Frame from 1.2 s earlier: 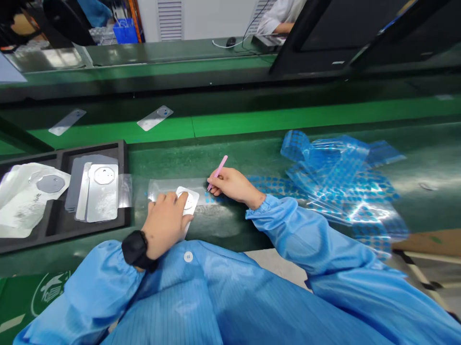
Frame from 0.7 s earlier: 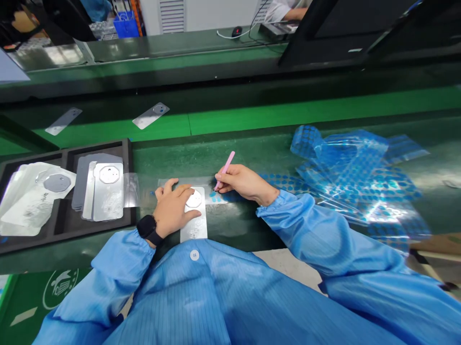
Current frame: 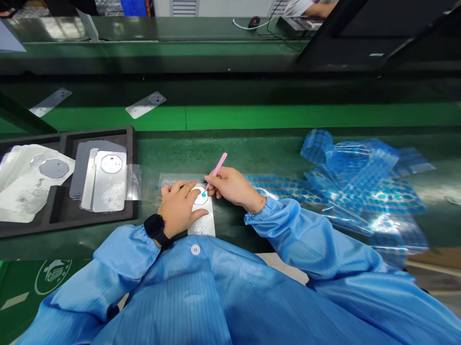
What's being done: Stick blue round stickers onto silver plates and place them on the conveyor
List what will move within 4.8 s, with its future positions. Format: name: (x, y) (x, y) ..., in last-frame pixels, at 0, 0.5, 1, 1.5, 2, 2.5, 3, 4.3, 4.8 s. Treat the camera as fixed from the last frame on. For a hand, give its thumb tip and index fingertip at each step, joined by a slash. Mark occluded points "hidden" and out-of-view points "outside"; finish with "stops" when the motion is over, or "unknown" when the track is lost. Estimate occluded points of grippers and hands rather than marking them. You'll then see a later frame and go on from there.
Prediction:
pink tweezers: (217, 170) (216, 170) (216, 168) (216, 169) (216, 170) (205, 210) (203, 209) (219, 79) (235, 114)
silver phone back plate: (202, 210) (202, 209) (203, 208) (203, 208) (203, 208) (204, 205) (203, 204) (196, 122) (151, 103)
left hand: (206, 212)/(200, 194) (206, 212)/(200, 195) (205, 212)/(200, 197) (205, 212)/(202, 200) (205, 212)/(203, 199) (208, 211)/(197, 197) (208, 212)/(197, 198) (134, 196)/(126, 194) (103, 180)/(83, 184)
right hand: (204, 179)/(207, 186) (204, 179)/(207, 185) (204, 179)/(206, 185) (204, 179)/(206, 185) (204, 180)/(206, 184) (210, 206)/(205, 204) (207, 206)/(204, 202) (206, 105)/(208, 106) (220, 136)/(221, 137)

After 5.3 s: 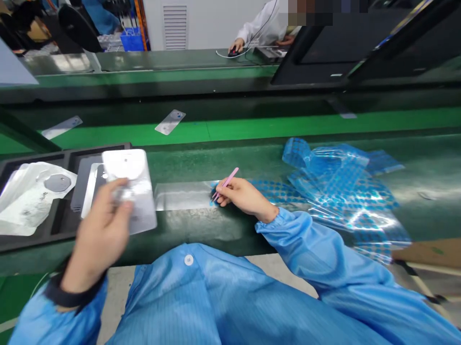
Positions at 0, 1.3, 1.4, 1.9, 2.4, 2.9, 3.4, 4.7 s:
pink tweezers: (227, 182) (203, 176) (204, 176) (203, 177) (217, 178) (197, 215) (200, 206) (230, 143)
silver phone back plate: hidden (191, 215) (191, 215) (191, 214) (192, 213) (192, 212) (190, 218) (161, 107)
right hand: (211, 189)/(216, 194) (193, 186)/(196, 193) (194, 186)/(196, 193) (194, 187)/(195, 193) (205, 186)/(203, 191) (199, 211)/(197, 208) (198, 208)/(195, 204) (216, 159)/(217, 158)

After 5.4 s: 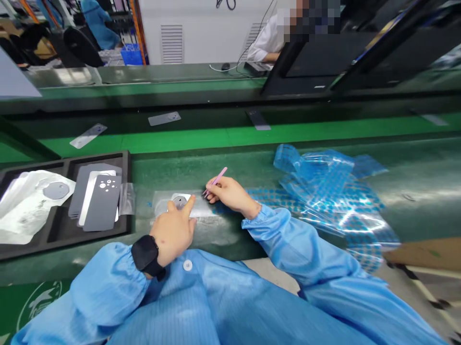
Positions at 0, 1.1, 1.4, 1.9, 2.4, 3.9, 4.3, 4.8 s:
pink tweezers: (217, 179) (224, 175) (224, 174) (203, 185) (200, 188) (202, 195) (203, 199) (206, 194)
silver phone back plate: (179, 204) (176, 229) (178, 229) (182, 226) (185, 224) stops
left hand: (190, 218)/(190, 197) (183, 217)/(184, 202) (184, 218)/(184, 202) (188, 219)/(183, 203) (190, 220)/(183, 206) (189, 225)/(188, 215) stops
right hand: (201, 186)/(205, 189) (213, 181)/(215, 183) (213, 181)/(215, 184) (190, 191)/(196, 196) (187, 195)/(190, 200) (188, 200)/(189, 207) (189, 203)/(188, 209) (192, 199)/(192, 203)

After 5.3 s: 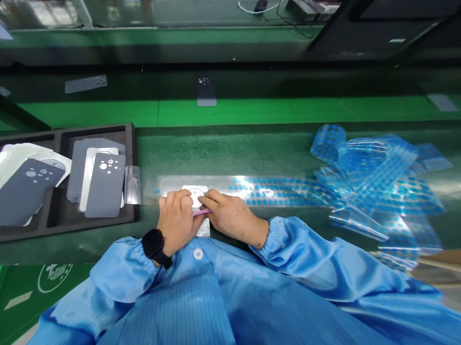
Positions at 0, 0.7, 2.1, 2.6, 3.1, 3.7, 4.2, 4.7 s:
pink tweezers: (202, 211) (222, 187) (214, 198) (205, 205) (232, 181) outside (128, 94) (113, 81)
silver phone back plate: (198, 210) (199, 211) (200, 210) (198, 210) (199, 210) (199, 211) (213, 196) hidden
gray and silver phone back plate: (206, 91) (206, 91) (206, 91) (206, 91) (206, 91) (206, 91) (123, 90) hidden
left hand: (204, 211)/(193, 204) (202, 212)/(192, 201) (202, 213)/(191, 200) (202, 211)/(191, 200) (200, 211)/(190, 199) (195, 211)/(195, 205) (214, 212)/(209, 204) unknown
right hand: (207, 209)/(199, 204) (213, 197)/(206, 194) (211, 197)/(206, 199) (205, 205)/(198, 203) (219, 184)/(217, 191) (213, 22)/(213, 23) (125, 104)/(136, 97) (124, 96)/(126, 94)

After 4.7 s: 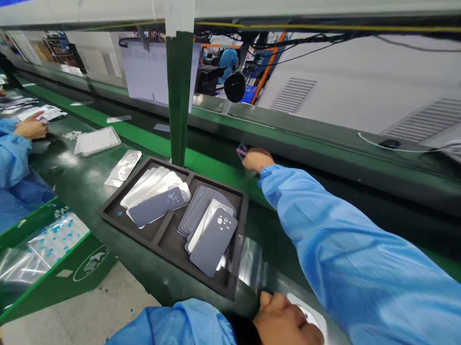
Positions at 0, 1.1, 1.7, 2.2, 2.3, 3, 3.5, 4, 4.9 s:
pink tweezers: (241, 151) outside outside outside outside (355, 319) (351, 315) (348, 317) (361, 342)
right hand: (243, 164)/(243, 162) outside (375, 334)/outside outside (398, 343)/outside (322, 308)/(325, 323) (321, 308)/(321, 321) (320, 311)/(316, 316) (332, 329)/(320, 332)

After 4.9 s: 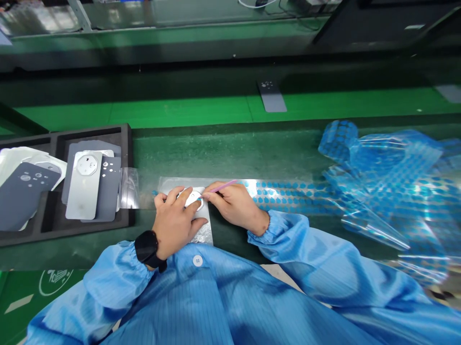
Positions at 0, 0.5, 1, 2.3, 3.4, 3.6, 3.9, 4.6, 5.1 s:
pink tweezers: (220, 187) (202, 217) (203, 216) (201, 207) (207, 209) (204, 217) (205, 219) (201, 207) (203, 212)
right hand: (204, 192)/(202, 199) (205, 211)/(199, 208) (205, 210)/(199, 205) (207, 201)/(201, 204) (204, 206)/(199, 198) (204, 209)/(198, 202) (206, 209)/(198, 204) (208, 202)/(202, 206) (207, 206)/(203, 207)

